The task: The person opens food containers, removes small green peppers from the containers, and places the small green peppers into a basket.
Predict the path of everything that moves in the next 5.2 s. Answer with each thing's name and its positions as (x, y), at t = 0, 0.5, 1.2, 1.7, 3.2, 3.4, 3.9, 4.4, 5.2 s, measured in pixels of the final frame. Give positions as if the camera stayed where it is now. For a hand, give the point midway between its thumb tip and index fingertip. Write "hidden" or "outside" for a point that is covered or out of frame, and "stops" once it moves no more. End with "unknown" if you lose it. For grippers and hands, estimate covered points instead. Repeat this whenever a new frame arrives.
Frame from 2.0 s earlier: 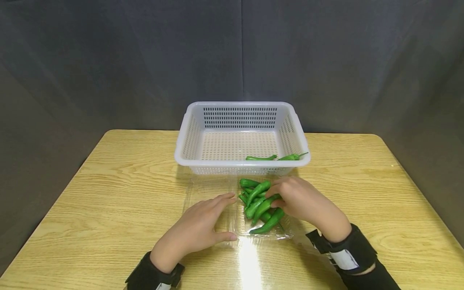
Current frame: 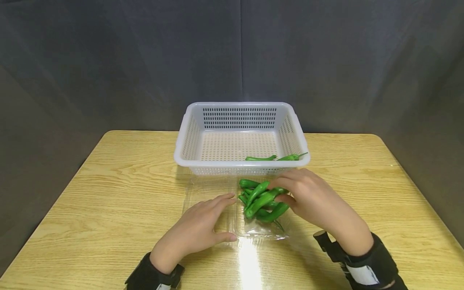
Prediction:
pair of small green peppers: (270, 205) (273, 197) (277, 185) (279, 176) (276, 144) (276, 137) (274, 137) (271, 143) (266, 152)
right hand: (272, 191) (275, 186) (283, 174) (284, 167) (280, 133) (280, 128) (278, 128) (275, 135) (270, 148)

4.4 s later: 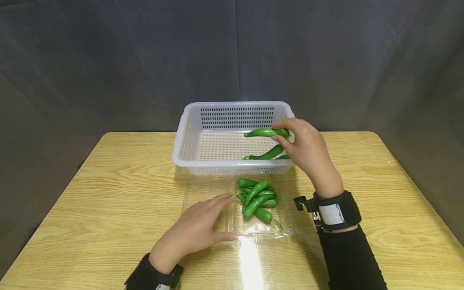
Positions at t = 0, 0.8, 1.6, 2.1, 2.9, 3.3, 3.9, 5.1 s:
pair of small green peppers: (268, 142) (263, 151) (262, 155) (251, 155) stops
right hand: (273, 134) (267, 147) (269, 152) (270, 152) (268, 151) (263, 154) (257, 165) (259, 194)

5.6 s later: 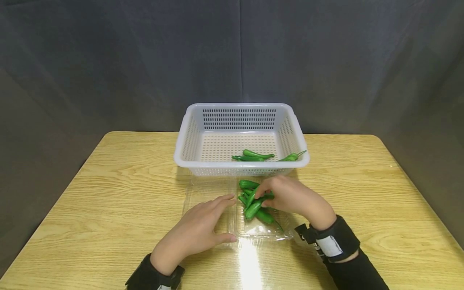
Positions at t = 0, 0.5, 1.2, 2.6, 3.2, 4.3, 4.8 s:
thick small green pepper: (257, 205) (257, 205) (257, 205) (258, 199) (260, 195) (258, 179) (260, 171)
right hand: (260, 200) (260, 202) (259, 202) (261, 196) (263, 192) (261, 177) (262, 170)

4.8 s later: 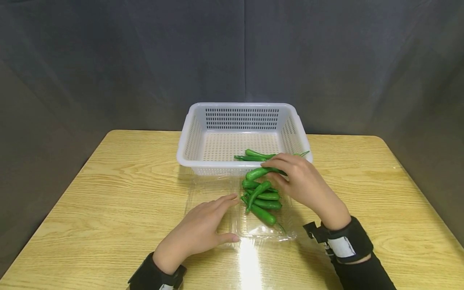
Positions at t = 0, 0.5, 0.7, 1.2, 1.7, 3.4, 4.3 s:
thick small green pepper: (262, 172) (265, 167) (266, 164) (269, 161) (272, 157) (278, 155) (279, 159)
right hand: (264, 170) (268, 165) (268, 163) (271, 160) (274, 157) (281, 154) (282, 155)

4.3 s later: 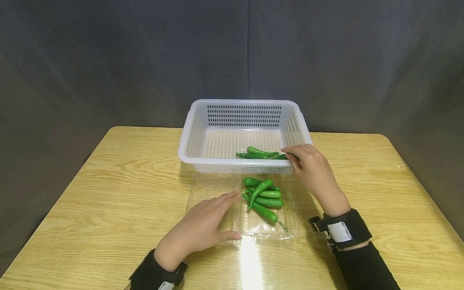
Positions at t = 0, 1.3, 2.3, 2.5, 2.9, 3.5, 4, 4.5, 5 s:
right hand: (285, 153) (283, 153) (276, 161) (275, 163) (270, 169) (265, 177) (262, 182) (260, 187) (260, 187)

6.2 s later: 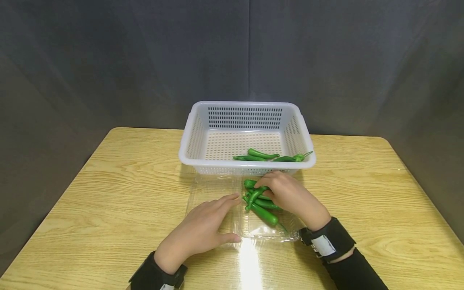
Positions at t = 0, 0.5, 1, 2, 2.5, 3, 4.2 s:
curved small green pepper: (257, 193) (256, 193) (256, 193) (255, 192) (257, 190) (260, 186) (266, 174)
right hand: (261, 188) (261, 188) (261, 187) (261, 188) (263, 186) (266, 182) (271, 173)

